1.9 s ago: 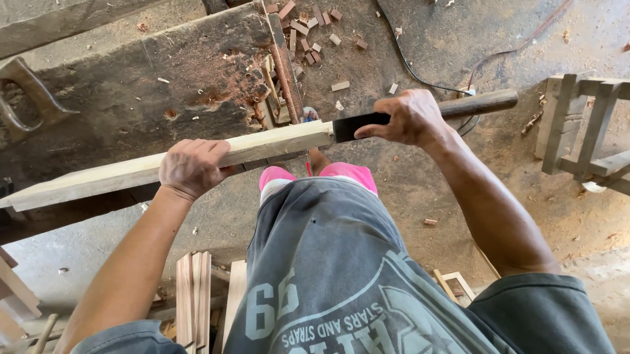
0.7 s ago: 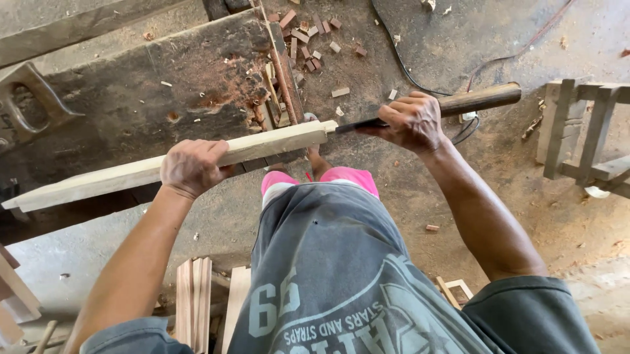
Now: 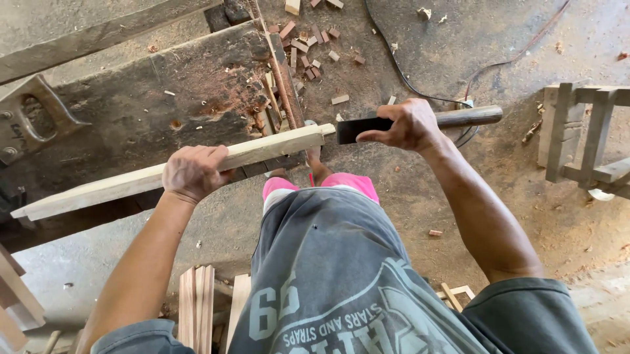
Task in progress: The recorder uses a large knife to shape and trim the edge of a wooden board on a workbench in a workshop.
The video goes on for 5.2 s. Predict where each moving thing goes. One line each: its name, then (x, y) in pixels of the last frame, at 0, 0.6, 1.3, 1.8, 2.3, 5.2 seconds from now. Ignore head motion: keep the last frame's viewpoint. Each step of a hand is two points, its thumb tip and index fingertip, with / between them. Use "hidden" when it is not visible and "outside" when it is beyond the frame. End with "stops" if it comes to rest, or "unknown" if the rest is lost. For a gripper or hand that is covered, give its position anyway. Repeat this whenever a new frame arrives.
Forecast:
pale wooden board with notched ends: (175, 170) (170, 172) (170, 175) (175, 176) (140, 200) (140, 200)
large knife with wooden handle: (419, 122) (422, 120) (422, 112) (418, 108) (416, 136) hidden
left hand: (228, 163)/(221, 158) (233, 166)/(220, 156) (237, 168)/(220, 159) (234, 168)/(219, 159) (260, 172)/(241, 144) (220, 162)/(202, 137)
right hand: (361, 140)/(389, 128) (356, 140)/(383, 128) (352, 139)/(383, 127) (350, 133)/(379, 124) (399, 125)/(404, 137) unknown

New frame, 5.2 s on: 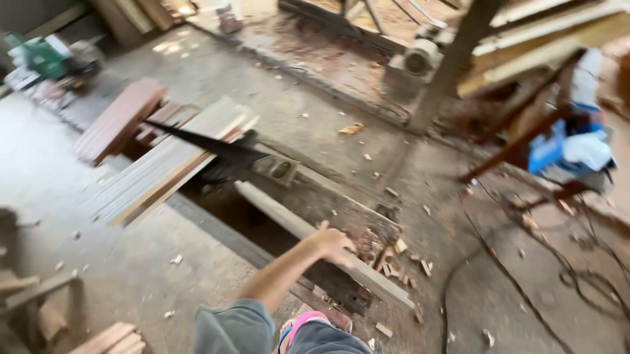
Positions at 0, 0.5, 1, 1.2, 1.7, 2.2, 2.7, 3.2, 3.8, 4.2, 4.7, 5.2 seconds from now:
pale wooden board with notched ends: (320, 241) (320, 241) (320, 241) (320, 241) (320, 241) (320, 241) (320, 241) (314, 208) (294, 201) (269, 205) (267, 192) (267, 192)
large knife with wooden handle: hidden hidden hidden hidden outside outside outside outside (446, 347) (431, 315) (388, 262) (374, 276)
left hand: (353, 269)/(354, 251) (454, 277)/(442, 250) (414, 239)/(407, 224) (430, 263)/(424, 245) (439, 325)/(444, 302) outside (391, 276)/(389, 234) (364, 261)/(359, 242) (352, 252)/(350, 225) (303, 243)/(329, 232) (321, 253)/(323, 267) (305, 268)/(282, 279)

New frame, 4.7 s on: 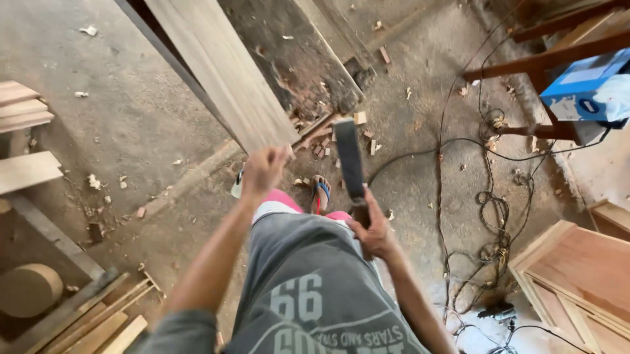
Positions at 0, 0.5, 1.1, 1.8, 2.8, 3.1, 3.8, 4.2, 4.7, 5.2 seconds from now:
pale wooden board with notched ends: (222, 64) (222, 64) (281, 83) (299, 78) (307, 81) (311, 77) (317, 74) (324, 72) (325, 73) (318, 74)
large knife with wooden handle: (355, 189) (333, 194) (323, 192) (327, 190) stops
left hand: (284, 148)/(281, 161) (259, 149)/(226, 148) (296, 150)/(286, 156) (297, 146)/(289, 151) stops
right hand: (348, 224)/(363, 190) (337, 223)/(345, 192) (328, 213)/(330, 188) (330, 210)/(333, 184) (331, 209)/(334, 183) (333, 211)/(335, 186) (332, 209)/(335, 185) stops

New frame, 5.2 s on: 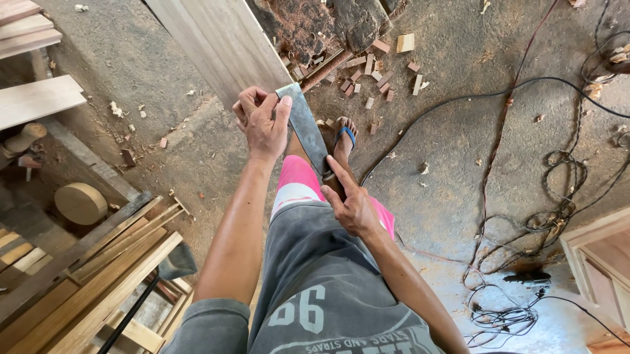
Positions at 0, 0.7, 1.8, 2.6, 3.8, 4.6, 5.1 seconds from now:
pale wooden board with notched ends: (219, 42) (217, 44) (213, 36) (206, 34) (206, 29) (208, 30) (205, 34)

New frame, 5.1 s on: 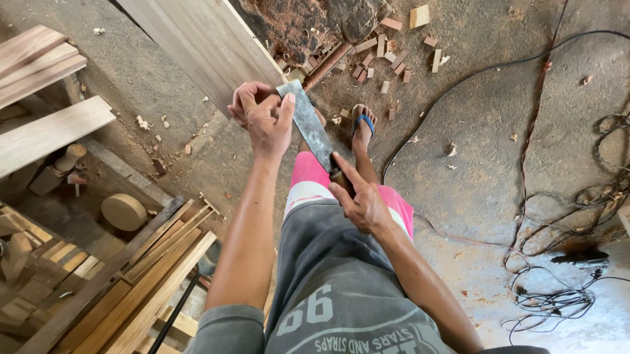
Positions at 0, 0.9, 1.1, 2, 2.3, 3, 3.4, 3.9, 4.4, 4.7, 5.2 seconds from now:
left hand: (293, 97)/(284, 114) (296, 99)/(287, 116) (295, 98)/(287, 116) (292, 95)/(284, 114) (292, 91)/(286, 107) (304, 108)/(293, 115) (299, 108)/(291, 117) (299, 107)/(289, 119) (300, 107)/(288, 120) (300, 105)/(289, 119) (299, 101)/(287, 115)

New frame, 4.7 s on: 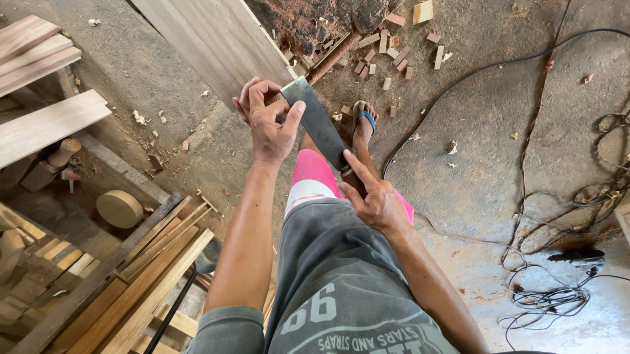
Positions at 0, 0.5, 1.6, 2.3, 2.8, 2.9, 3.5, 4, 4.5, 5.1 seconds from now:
pale wooden board with notched ends: (213, 41) (211, 43) (203, 43) (194, 40) (191, 35) (191, 35) (190, 41) (179, 35) outside outside
large knife with wooden handle: (339, 160) (336, 158) (334, 156) (345, 172) (346, 171) (346, 171) (341, 166) (338, 161) (399, 183) (400, 219)
left hand: (304, 105)/(292, 119) (303, 101)/(290, 115) (301, 91)/(289, 108) (301, 110)/(289, 120) (298, 106)/(286, 121) (297, 106)/(286, 121) (293, 99)/(284, 117) (289, 88)/(279, 105) (270, 45)/(262, 47) (204, 101)/(266, 13)
right hand: (342, 187)/(349, 153) (339, 183)/(346, 148) (337, 177)/(344, 142) (351, 195)/(346, 159) (350, 194)/(346, 159) (350, 193)/(346, 158) (344, 188)/(340, 155) (341, 179)/(343, 148) (397, 204)/(401, 172) (376, 238)/(384, 221)

